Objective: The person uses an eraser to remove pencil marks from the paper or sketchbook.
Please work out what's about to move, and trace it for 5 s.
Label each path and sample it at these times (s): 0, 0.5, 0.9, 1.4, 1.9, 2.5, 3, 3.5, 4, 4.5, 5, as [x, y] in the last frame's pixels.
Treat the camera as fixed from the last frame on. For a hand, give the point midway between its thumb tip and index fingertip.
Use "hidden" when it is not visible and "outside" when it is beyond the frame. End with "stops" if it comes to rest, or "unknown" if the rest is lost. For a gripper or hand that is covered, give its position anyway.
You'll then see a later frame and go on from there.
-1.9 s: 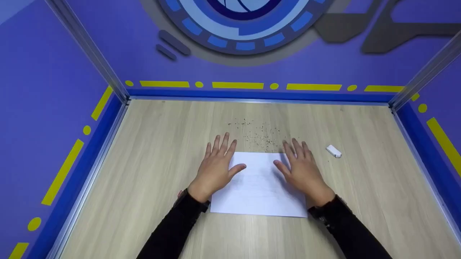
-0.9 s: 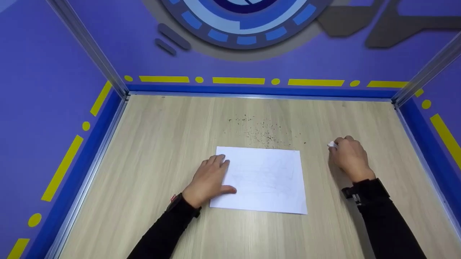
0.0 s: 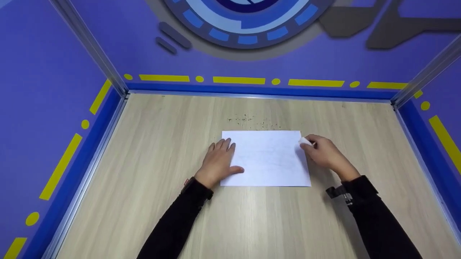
white eraser: [305, 142] [272, 146] [246, 141] [246, 140] [263, 140] [297, 140] [300, 141] [273, 141] [248, 139] [262, 137] [291, 137]
right hand: [304, 147] [269, 152] [249, 149] [249, 149] [267, 149] [298, 147] [299, 150] [272, 151] [249, 148] [264, 146] [290, 146]

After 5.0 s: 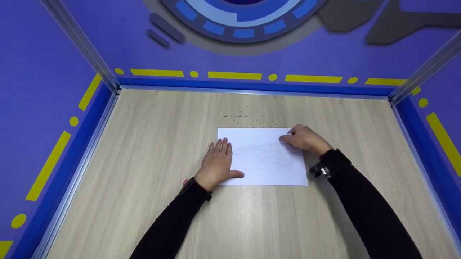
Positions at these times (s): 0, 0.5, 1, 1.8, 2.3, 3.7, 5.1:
white eraser: [288, 135] [303, 136] [277, 135] [270, 132] [292, 131] hidden hidden
right hand: [287, 144] [301, 145] [276, 143] [271, 142] [291, 141] [265, 146] [268, 147]

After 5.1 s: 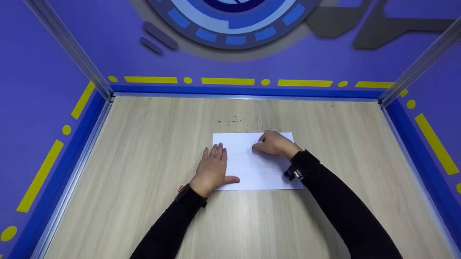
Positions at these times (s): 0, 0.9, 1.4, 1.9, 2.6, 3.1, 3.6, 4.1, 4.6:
white eraser: hidden [297, 143] [301, 138] [286, 139] [238, 149] hidden hidden hidden hidden
right hand: [262, 151] [298, 152] [298, 147] [285, 148] [241, 157] [249, 156] [272, 154] [295, 156] [298, 156]

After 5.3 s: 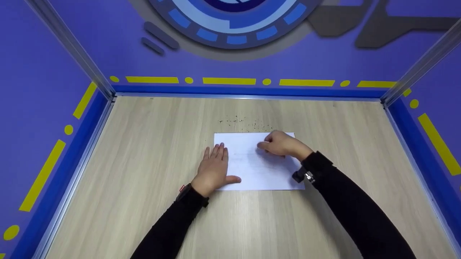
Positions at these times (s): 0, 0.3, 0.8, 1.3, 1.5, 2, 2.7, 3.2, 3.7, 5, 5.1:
white eraser: [265, 142] [252, 145] hidden hidden hidden hidden hidden hidden hidden hidden hidden
right hand: [267, 152] [254, 154] [251, 155] [258, 154] [263, 153] [278, 153] [299, 154] [299, 153] [278, 153] [267, 153] [270, 153]

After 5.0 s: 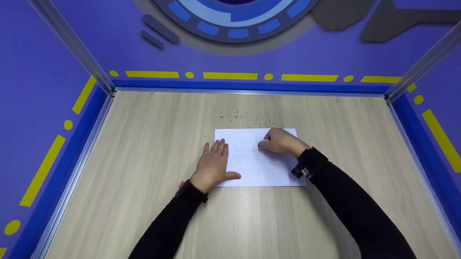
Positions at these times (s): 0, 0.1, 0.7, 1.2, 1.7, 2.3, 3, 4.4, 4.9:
right hand: [268, 149] [272, 149] [289, 149] [288, 149] [277, 151] [239, 152] [240, 154] [298, 157] [282, 154]

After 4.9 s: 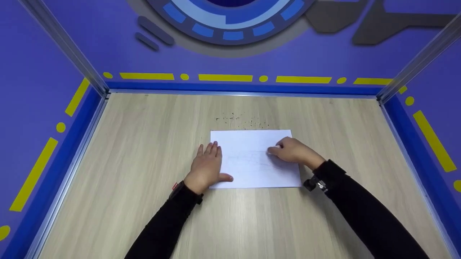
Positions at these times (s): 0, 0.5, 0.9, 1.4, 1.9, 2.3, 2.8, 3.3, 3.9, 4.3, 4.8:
white eraser: hidden [236, 149] hidden hidden hidden hidden [291, 149] [266, 147] hidden hidden hidden
right hand: [277, 155] [236, 156] [233, 156] [243, 160] [268, 156] [288, 158] [292, 158] [266, 156] [236, 153] [249, 152] [272, 150]

